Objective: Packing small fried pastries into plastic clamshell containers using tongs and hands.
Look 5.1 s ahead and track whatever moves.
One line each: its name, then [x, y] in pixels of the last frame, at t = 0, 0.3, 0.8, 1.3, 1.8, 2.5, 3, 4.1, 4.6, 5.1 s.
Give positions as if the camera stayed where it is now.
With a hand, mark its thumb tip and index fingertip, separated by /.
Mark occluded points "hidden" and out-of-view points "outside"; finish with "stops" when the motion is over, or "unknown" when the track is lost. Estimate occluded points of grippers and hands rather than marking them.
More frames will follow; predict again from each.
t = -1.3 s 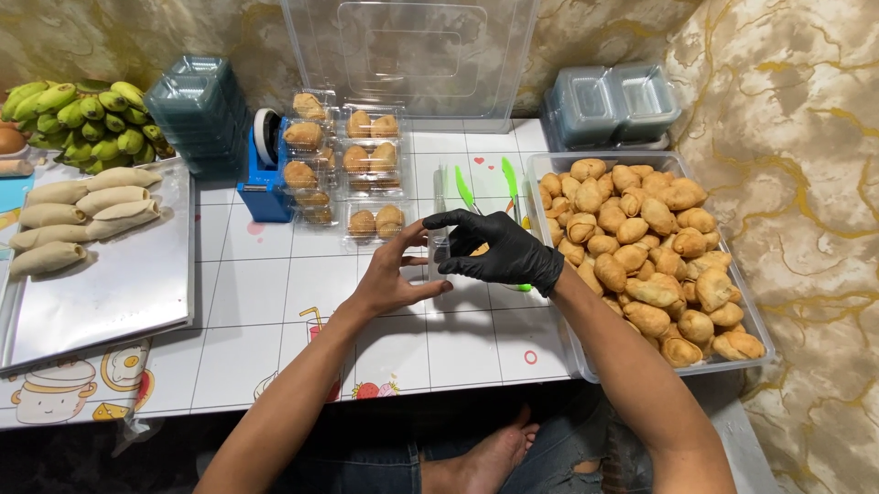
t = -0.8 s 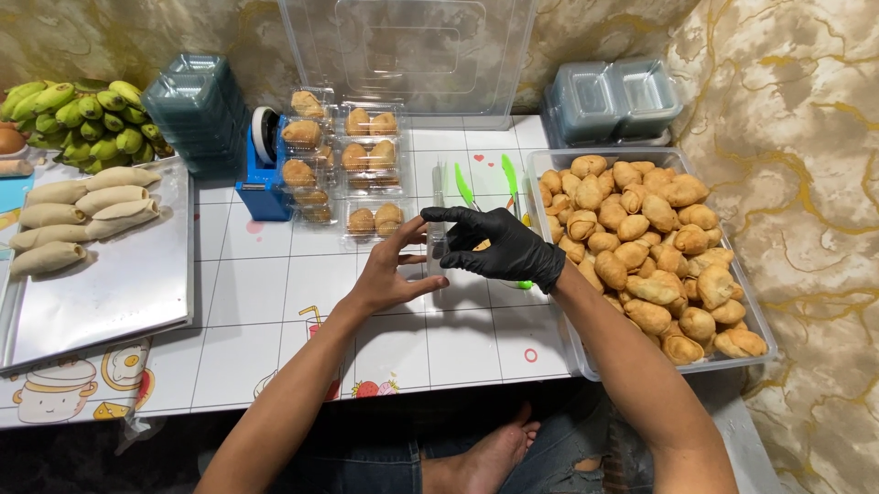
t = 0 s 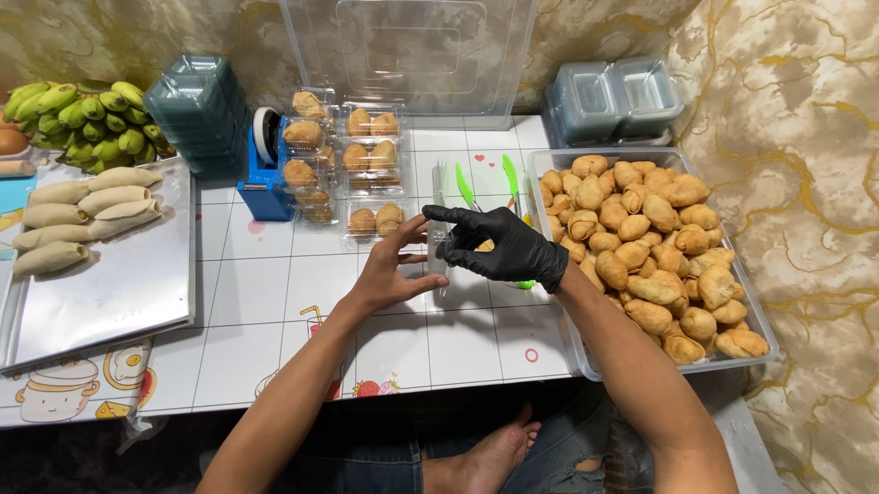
clear plastic clamshell container: [435, 236] [435, 235] [435, 236] [435, 236] [434, 237] [432, 235] [425, 237] [423, 235] [427, 235] [438, 265]
clear plastic clamshell container: hidden hidden hidden hidden hidden [439, 230] [463, 212] [617, 87] stops
left hand: [443, 282]/[426, 213] [443, 282]/[427, 213] [442, 282]/[426, 214] [441, 278]/[424, 213] [441, 280]/[426, 215] [441, 279]/[424, 211] [430, 265]/[409, 200] [430, 268]/[409, 200] [430, 269]/[413, 201] [403, 253]/[436, 223]
right hand: [447, 253]/[427, 211] [446, 253]/[428, 211] [448, 256]/[429, 212] [448, 255]/[430, 211] [448, 256]/[430, 210] [449, 250]/[429, 208] [476, 204]/[467, 164] [631, 129]/[658, 77] [571, 136]/[596, 85] [435, 233]/[422, 193]

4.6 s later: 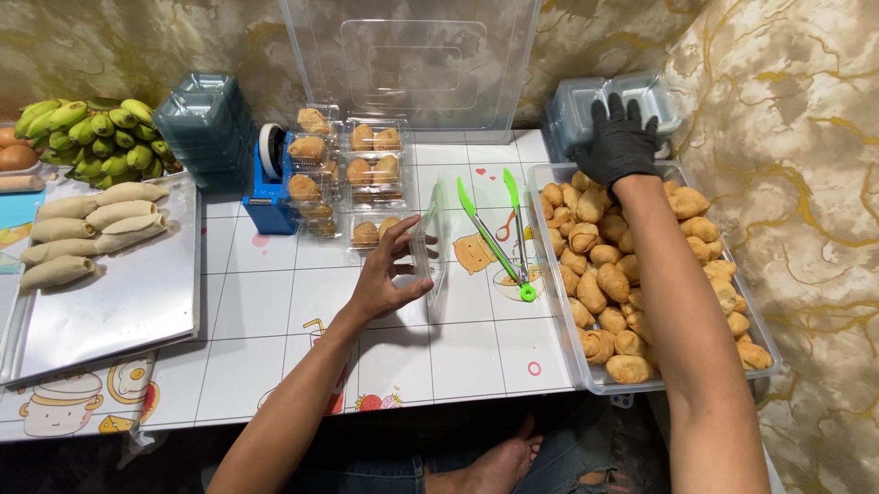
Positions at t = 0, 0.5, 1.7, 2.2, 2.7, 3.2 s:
clear plastic clamshell container: [430, 250] [441, 279] stops
left hand: [434, 284]/[417, 216] [407, 268]/[439, 238] [424, 261]/[435, 249] [421, 259]/[428, 246] [427, 263]/[433, 249] [418, 262]/[434, 242]
right hand: [572, 151]/[596, 102] [438, 249]/[426, 210] [435, 264]/[418, 251] [438, 264]/[424, 253] [433, 271]/[424, 260] [436, 256]/[436, 261]

